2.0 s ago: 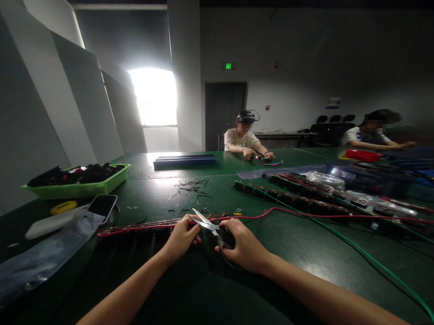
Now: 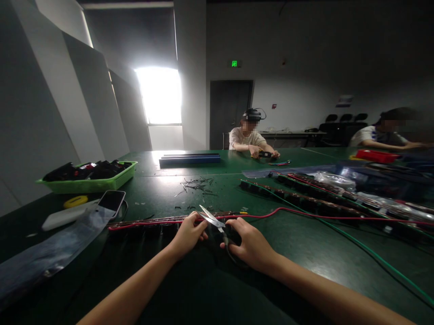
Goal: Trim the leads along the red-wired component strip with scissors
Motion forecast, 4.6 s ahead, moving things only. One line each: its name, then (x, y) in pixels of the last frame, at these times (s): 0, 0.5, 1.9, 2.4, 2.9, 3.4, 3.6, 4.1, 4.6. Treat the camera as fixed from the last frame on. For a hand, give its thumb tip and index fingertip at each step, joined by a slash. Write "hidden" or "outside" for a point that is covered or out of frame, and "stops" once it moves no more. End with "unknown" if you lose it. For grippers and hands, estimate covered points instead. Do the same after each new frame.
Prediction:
right hand: (224, 244)/(225, 226) (225, 244)/(225, 226) (228, 237)/(229, 224) (224, 246)/(226, 223) (224, 248)/(226, 227) (224, 248)/(225, 227) (224, 248)/(225, 227) (223, 249)/(226, 229) (228, 234)/(229, 222)

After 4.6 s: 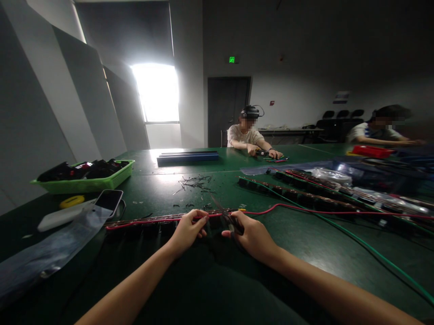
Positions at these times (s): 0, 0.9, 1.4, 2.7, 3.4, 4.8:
right hand: (226, 230)/(227, 218) (220, 248)/(225, 222) (221, 248)/(225, 223) (220, 249)/(226, 225) (224, 233)/(230, 221) (222, 246)/(226, 224)

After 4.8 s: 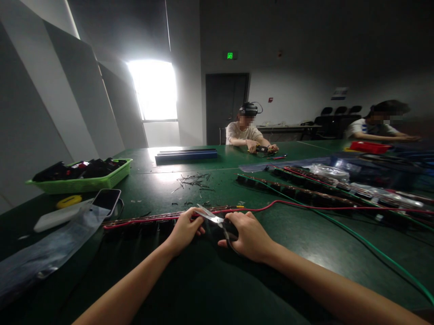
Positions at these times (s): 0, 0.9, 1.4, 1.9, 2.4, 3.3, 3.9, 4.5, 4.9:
right hand: (221, 243)/(224, 221) (221, 243)/(225, 222) (222, 242)/(225, 221) (221, 242)/(224, 221) (220, 243)/(224, 222) (222, 231)/(228, 221) (219, 246)/(224, 221) stops

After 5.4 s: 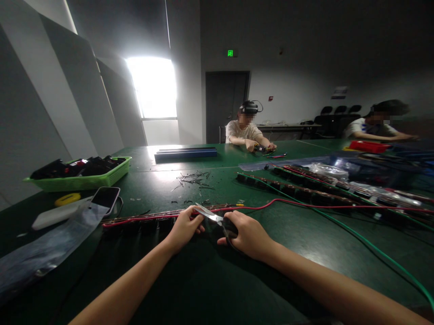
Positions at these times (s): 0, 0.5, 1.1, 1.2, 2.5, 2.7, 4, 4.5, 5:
right hand: (219, 242)/(224, 220) (219, 243)/(223, 220) (219, 244)/(224, 221) (219, 245)/(224, 221) (219, 244)/(224, 222) (220, 239)/(225, 222) (226, 236)/(224, 220) (223, 237)/(222, 220) (221, 238)/(222, 221)

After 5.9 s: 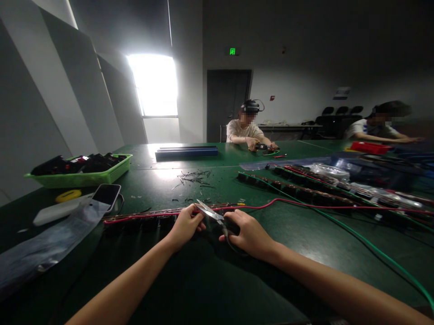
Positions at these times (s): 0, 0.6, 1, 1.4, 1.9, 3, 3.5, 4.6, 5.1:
right hand: (221, 236)/(223, 220) (224, 226)/(225, 214) (223, 230)/(225, 217) (223, 237)/(225, 220) (226, 235)/(223, 219) (227, 235)/(220, 217) (226, 226)/(221, 215) (226, 235)/(222, 217) (226, 234)/(222, 217)

